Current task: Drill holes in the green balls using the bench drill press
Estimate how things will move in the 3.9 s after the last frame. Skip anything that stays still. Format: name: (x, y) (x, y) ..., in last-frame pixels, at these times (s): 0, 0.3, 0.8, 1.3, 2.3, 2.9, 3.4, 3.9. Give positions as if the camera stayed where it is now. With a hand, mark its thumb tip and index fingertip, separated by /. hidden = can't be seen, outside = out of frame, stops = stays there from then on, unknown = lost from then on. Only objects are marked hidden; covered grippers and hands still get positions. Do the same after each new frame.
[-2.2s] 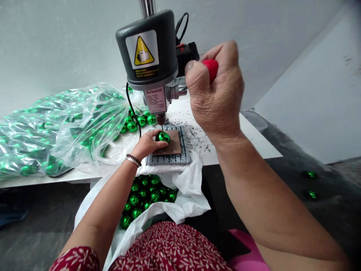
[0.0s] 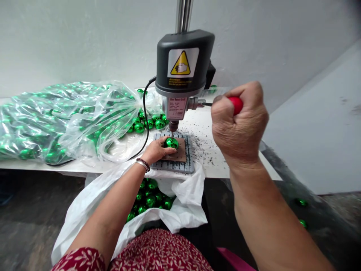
drill press lever with red knob: (235, 105) (235, 105) (231, 111) (225, 124) (242, 86) (243, 91) (242, 91) (240, 91)
shiny green ball: (171, 145) (172, 144) (172, 145) (171, 144) (147, 168) hidden hidden hidden
shiny green ball: hidden hidden hidden hidden (134, 129) (138, 128) (142, 127) (157, 142)
left hand: (176, 151)/(172, 140) (176, 150)/(172, 139) (176, 150)/(172, 140) (176, 151)/(172, 140) (148, 178)/(152, 161) (136, 130)/(139, 124) (145, 131)/(144, 126) (159, 142)/(158, 139)
right hand: (221, 98)/(221, 103) (221, 100)/(222, 104) (220, 106)/(220, 109) (212, 118)/(212, 122) (228, 75)/(225, 87) (225, 84)/(226, 90) stops

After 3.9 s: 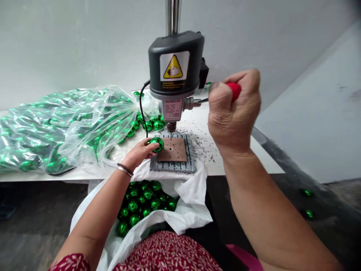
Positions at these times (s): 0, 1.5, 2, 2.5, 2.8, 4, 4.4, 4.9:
drill press lever with red knob: (233, 91) (233, 96) (231, 107) (226, 117) (221, 127) (238, 76) (240, 80) (236, 83)
shiny green ball: (157, 145) (172, 145) (172, 146) (171, 145) (171, 146) (139, 186) hidden hidden
left hand: (159, 144)/(158, 142) (176, 150)/(171, 139) (176, 151)/(172, 139) (176, 151)/(173, 142) (176, 151)/(172, 141) (144, 181)/(144, 162) (132, 132)/(133, 134) (142, 128)/(140, 129)
right hand: (216, 85)/(221, 90) (218, 85)/(220, 94) (214, 102)/(218, 105) (215, 111)/(214, 115) (210, 120)/(210, 123) (222, 69)/(224, 88) (218, 70)/(217, 81) (216, 71)/(218, 86)

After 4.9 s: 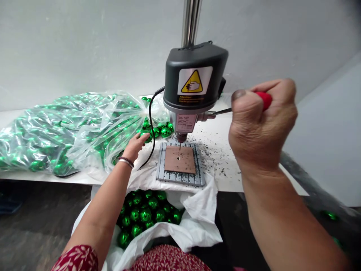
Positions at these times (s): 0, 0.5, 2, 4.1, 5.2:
drill press lever with red knob: (263, 100) (262, 101) (256, 124) hidden (261, 102)
shiny green ball: (144, 136) (171, 154) (180, 155) hidden hidden
shiny green ball: hidden hidden hidden (131, 140) (165, 154)
left hand: (150, 135)/(147, 135) (176, 156)/(174, 152) (185, 162)/(179, 148) (135, 147)/(132, 142) (163, 149)/(166, 146)
right hand: (242, 86)/(239, 100) (241, 87)/(243, 100) (237, 117)/(240, 120) unknown

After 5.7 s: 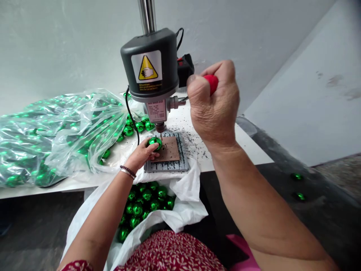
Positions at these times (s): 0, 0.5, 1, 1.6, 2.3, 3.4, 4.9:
drill press lever with red knob: (210, 84) (210, 84) (211, 88) (208, 109) (203, 128) (215, 84) (210, 68)
shiny green ball: (155, 145) (161, 145) (163, 145) (163, 145) (164, 146) hidden hidden
shiny green ball: hidden hidden (119, 141) (119, 141) (119, 141) (119, 141) (161, 145)
left hand: (161, 144)/(157, 140) (167, 149)/(163, 139) (169, 150)/(164, 138) (169, 151)/(166, 142) (169, 151)/(164, 140) (118, 148)/(121, 146) (166, 149)/(160, 141)
right hand: (190, 72)/(197, 83) (187, 75)/(201, 85) (193, 75)/(200, 88) (194, 104)/(197, 110) (190, 124)/(192, 125) (199, 79)/(197, 87) (191, 60)/(205, 69)

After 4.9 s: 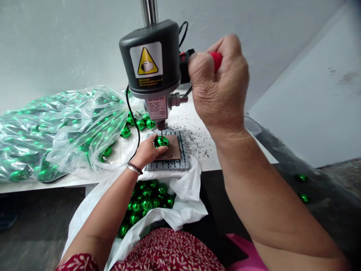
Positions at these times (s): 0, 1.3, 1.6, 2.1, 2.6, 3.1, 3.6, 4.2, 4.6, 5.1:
drill press lever with red knob: (214, 62) (214, 61) (214, 74) (213, 99) (207, 119) (211, 93) (217, 69) (219, 71) (217, 79) (215, 80)
shiny green ball: (161, 143) (164, 143) (163, 144) (164, 144) (164, 144) (163, 144) (137, 178) hidden hidden hidden
shiny green ball: (125, 132) (125, 132) (125, 132) (125, 132) (125, 132) (125, 132) (125, 132) (126, 130) (130, 140) (151, 146)
left hand: (166, 147)/(160, 139) (169, 149)/(164, 139) (168, 150)/(162, 137) (169, 150)/(163, 137) (168, 150)/(164, 139) (169, 150)/(165, 141) (140, 185)/(141, 165) (131, 131)/(128, 133) (131, 139)/(134, 134) (153, 144)/(154, 143)
right hand: (193, 53)/(209, 63) (190, 50)/(209, 64) (191, 67)/(208, 75) (194, 93)/(201, 98) (194, 110)/(196, 113) (194, 90)/(198, 98) (198, 66)/(201, 73) (196, 64)/(201, 75) (195, 70)/(201, 80) (194, 72)/(202, 81)

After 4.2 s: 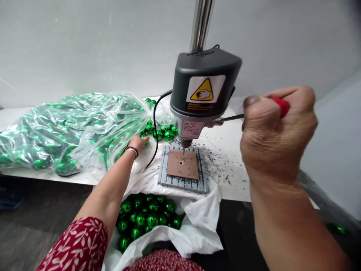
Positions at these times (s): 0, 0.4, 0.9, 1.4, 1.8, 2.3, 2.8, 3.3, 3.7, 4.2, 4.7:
drill press lever with red knob: (280, 107) (278, 115) (273, 115) (274, 115) (274, 115) (269, 132) (260, 146) (244, 165) (273, 97) (277, 99) (276, 105)
shiny green ball: (144, 137) (150, 150) (170, 161) (177, 158) (182, 159) (183, 160) (182, 160) (182, 160) (178, 163) (135, 248) hidden
left hand: (149, 139)/(144, 140) (151, 149)/(153, 144) (173, 159)/(172, 157) (182, 160)/(177, 152) (187, 165)/(179, 150) (188, 166)/(181, 151) (187, 166)/(181, 152) (187, 166)/(181, 152) (185, 169)/(181, 157) (135, 163)/(140, 157) (133, 163)/(132, 154)
right hand: (252, 95)/(253, 105) (253, 102)/(253, 111) (249, 103)/(255, 112) (250, 101)/(258, 111) (246, 102)/(260, 113) (246, 120)/(250, 126) (245, 136)/(245, 139) (234, 150)/(233, 153) (252, 86)/(252, 101) (248, 94)/(249, 99) (247, 96)/(252, 102)

